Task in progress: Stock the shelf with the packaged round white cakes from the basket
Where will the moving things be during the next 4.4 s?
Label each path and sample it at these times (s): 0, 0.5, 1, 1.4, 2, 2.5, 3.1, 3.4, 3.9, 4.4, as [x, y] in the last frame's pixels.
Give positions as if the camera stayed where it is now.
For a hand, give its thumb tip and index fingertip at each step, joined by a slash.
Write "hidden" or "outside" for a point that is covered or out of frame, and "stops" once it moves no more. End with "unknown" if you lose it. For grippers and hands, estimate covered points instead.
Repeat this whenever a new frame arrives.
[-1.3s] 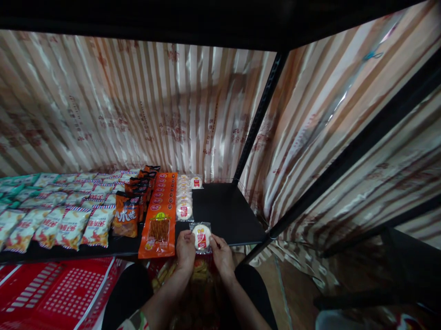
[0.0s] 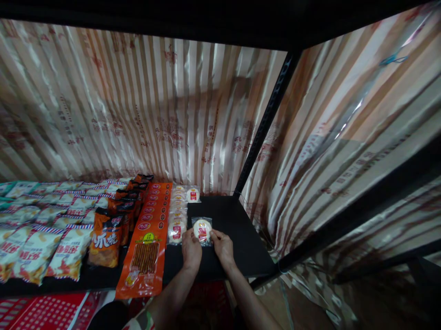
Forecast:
packaged round white cake: [202, 231] [200, 221] [198, 214] [198, 207] [196, 202] [195, 199] stops
left hand: [193, 237]/[196, 229] [201, 237]/[200, 223] [201, 230]/[196, 217] [199, 224]/[195, 212] [198, 220]/[195, 209] [197, 218]/[194, 207] [197, 216]/[195, 207] [198, 217]/[196, 207] [199, 226]/[199, 217] [198, 241]/[201, 237]
right hand: [211, 232]/[208, 230] [209, 221]/[206, 221] [209, 214]/[205, 214] [207, 208]/[204, 209] [205, 203]/[202, 204] [204, 201]/[201, 202] [203, 203]/[202, 203] [205, 204]/[203, 204] [205, 214]/[202, 214] [203, 229]/[200, 231]

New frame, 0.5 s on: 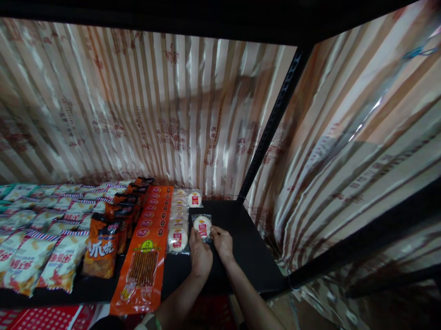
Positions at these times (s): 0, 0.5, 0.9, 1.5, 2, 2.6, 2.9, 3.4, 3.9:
packaged round white cake: [202, 227] [200, 220] [199, 213] [198, 206] [197, 204] stops
left hand: [203, 245]/[201, 230] [203, 238]/[198, 223] [201, 231]/[196, 218] [200, 227]/[196, 215] [199, 224]/[196, 212] [199, 223]/[197, 212] [199, 223]/[197, 212] [200, 233]/[201, 224] [200, 251]/[203, 246]
right hand: [212, 228]/[208, 228] [211, 221]/[207, 221] [210, 214]/[206, 214] [207, 208]/[204, 209] [206, 206]/[202, 206] [205, 208]/[204, 208] [207, 209]/[205, 210] [207, 220]/[204, 220] [205, 237]/[201, 239]

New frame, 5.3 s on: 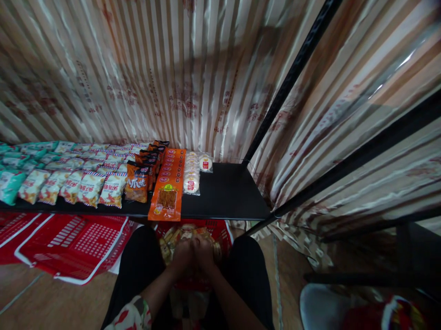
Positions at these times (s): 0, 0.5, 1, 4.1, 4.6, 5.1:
packaged round white cake: hidden hidden hidden [202, 239] [207, 228] [211, 214]
left hand: [191, 244]/[195, 244] [184, 259]/[186, 258] [184, 254]/[185, 253] [202, 236]/[198, 237] [200, 229]/[202, 224] [203, 215]/[204, 211]
right hand: [195, 239]/[192, 243] [192, 259]/[185, 253] [190, 257]/[185, 249] [208, 239]/[207, 235] [213, 229]/[212, 226] [218, 215]/[217, 211]

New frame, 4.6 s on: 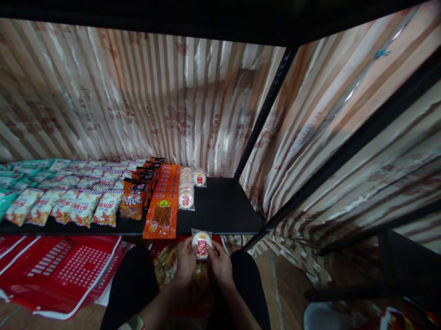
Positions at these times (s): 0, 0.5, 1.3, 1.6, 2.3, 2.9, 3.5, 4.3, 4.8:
packaged round white cake: [201, 244] [205, 229] [209, 212] [208, 207] [207, 198] [205, 190] [203, 185] stops
left hand: [195, 245]/[196, 240] [197, 231]/[198, 226] [201, 214]/[202, 210] [201, 211]/[202, 206] [204, 207]/[203, 199] [205, 202]/[204, 192] [205, 192]/[203, 190] stops
right hand: [208, 245]/[207, 242] [212, 229]/[211, 226] [215, 212]/[215, 210] [214, 207]/[214, 206] [213, 198]/[212, 198] [211, 190]/[210, 190] [209, 186]/[208, 186] [208, 184]/[207, 183] [206, 185]/[207, 181]

